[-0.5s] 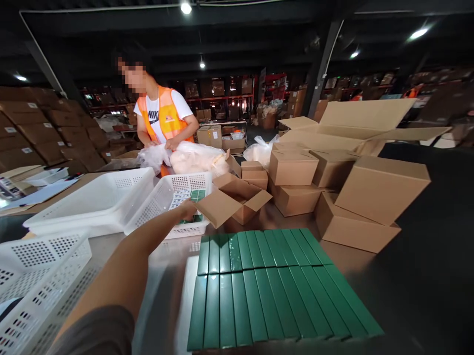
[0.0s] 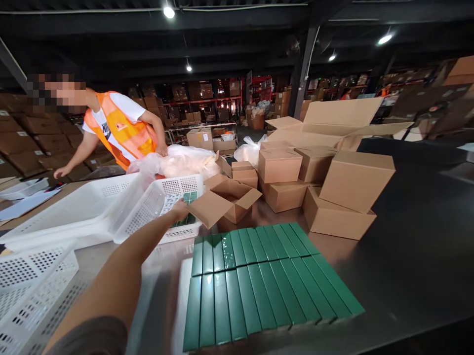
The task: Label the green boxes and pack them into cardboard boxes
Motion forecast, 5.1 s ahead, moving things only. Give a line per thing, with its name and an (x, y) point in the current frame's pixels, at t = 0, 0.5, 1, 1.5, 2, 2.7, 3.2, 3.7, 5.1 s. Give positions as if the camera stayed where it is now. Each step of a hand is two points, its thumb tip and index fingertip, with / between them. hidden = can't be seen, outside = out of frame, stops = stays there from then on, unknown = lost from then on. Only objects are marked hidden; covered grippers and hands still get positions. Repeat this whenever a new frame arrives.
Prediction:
small label backing strip: hidden (193, 234) (220, 278) (215, 275) (201, 283) (155, 256) (171, 267) (180, 268) (191, 272)
QR code sticker: hidden hidden hidden hidden hidden (160, 253) (177, 265) (193, 261) (198, 285)
QR code sticker: hidden hidden hidden hidden hidden (150, 258) (167, 268) (175, 269) (203, 261)
QR code sticker: hidden hidden hidden hidden hidden hidden hidden (166, 268) (175, 274)

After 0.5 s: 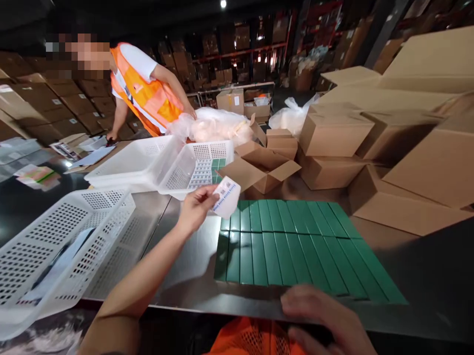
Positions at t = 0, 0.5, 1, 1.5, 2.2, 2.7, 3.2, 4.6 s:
small label backing strip: (226, 196) (251, 238) (245, 235) (231, 238) (191, 208) (205, 219) (212, 222) (223, 227)
QR code sticker: hidden hidden hidden hidden (196, 207) (210, 219) (225, 219) (228, 239)
QR code sticker: hidden hidden hidden hidden (188, 209) (202, 220) (208, 222) (235, 221)
QR code sticker: hidden hidden hidden hidden hidden hidden (201, 219) (209, 226)
left hand: (217, 192)/(220, 186) (246, 247)/(238, 232) (233, 241)/(237, 232) (221, 236)/(218, 242) (183, 208)/(182, 212) (196, 217)/(195, 222) (204, 219)/(201, 226) (216, 226)/(211, 233)
right hand: (286, 308)/(279, 300) (254, 249)/(265, 227) (253, 246)/(253, 235) (242, 237)/(243, 235) (219, 239)/(230, 224) (227, 221)/(234, 217) (226, 216)/(226, 218) (233, 222)/(235, 222)

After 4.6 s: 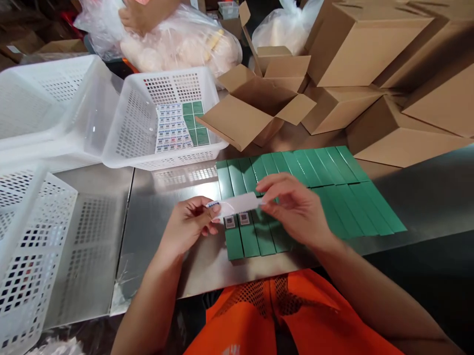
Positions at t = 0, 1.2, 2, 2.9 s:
small label backing strip: (234, 205) (243, 231) (224, 220) (240, 206)
QR code sticker: (262, 199) hidden (257, 219) (257, 219)
QR code sticker: (213, 207) (231, 216) (272, 212) hidden
left hand: (226, 207)/(217, 215) (236, 218)/(225, 235) (207, 201)/(200, 227) (223, 200)/(224, 219)
right hand: (260, 201)/(262, 201) (237, 218)/(235, 209) (271, 210)/(278, 189) (251, 208)/(247, 199)

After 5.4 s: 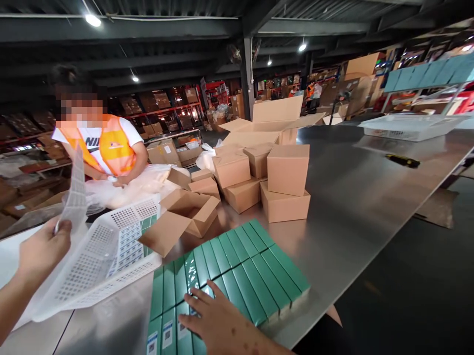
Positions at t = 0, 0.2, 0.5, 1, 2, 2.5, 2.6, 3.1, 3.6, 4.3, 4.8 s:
large QR label sheet: hidden hidden (204, 329) (183, 304) outside outside outside outside outside outside outside
QR code sticker: hidden hidden hidden hidden hidden hidden hidden hidden (185, 328) (205, 304) (203, 306)
QR code sticker: hidden hidden hidden hidden hidden hidden hidden hidden (170, 349) outside outside
right hand: outside/(178, 322) (187, 333)/(180, 300) (206, 305)/(194, 281) (190, 330)/(203, 294) (164, 347)/(162, 308) outside/(169, 343) outside/(167, 340) outside (185, 320)/(186, 321) (198, 304)/(207, 276) (183, 341)/(187, 338)

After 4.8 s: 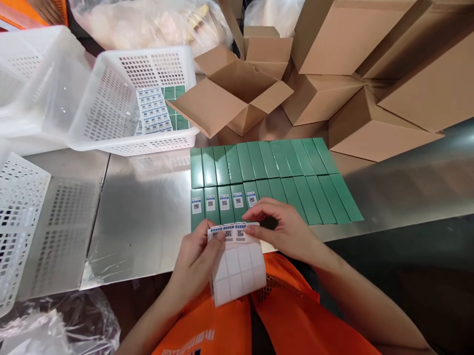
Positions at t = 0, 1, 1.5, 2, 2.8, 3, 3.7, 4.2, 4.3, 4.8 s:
large QR label sheet: (236, 262) (242, 264) (253, 262) (252, 264) (266, 290) (267, 293) (258, 272) (262, 257) (262, 252) (274, 243)
QR code sticker: (240, 233) (265, 197) stops
QR code sticker: (228, 234) (234, 233) (280, 218) (278, 192) stops
QR code sticker: (216, 234) (222, 233) (230, 233) (229, 235) (248, 246) (255, 253) (292, 194) stops
left hand: (221, 230)/(215, 245) (230, 229)/(226, 243) (236, 230)/(238, 241) (235, 230)/(237, 238) (249, 238)/(251, 249) (257, 242)/(256, 252) (236, 239)/(239, 250) (237, 228)/(242, 235) (233, 220)/(241, 230) (250, 230)/(250, 217)
right hand: (245, 225)/(245, 222) (260, 198)/(269, 187) (286, 214)/(291, 219) (278, 190)/(286, 175) (256, 245)/(252, 241) (268, 262)/(260, 271) (293, 193)/(299, 181) (291, 203)/(294, 186) (291, 229)/(277, 202) (303, 232)/(289, 230)

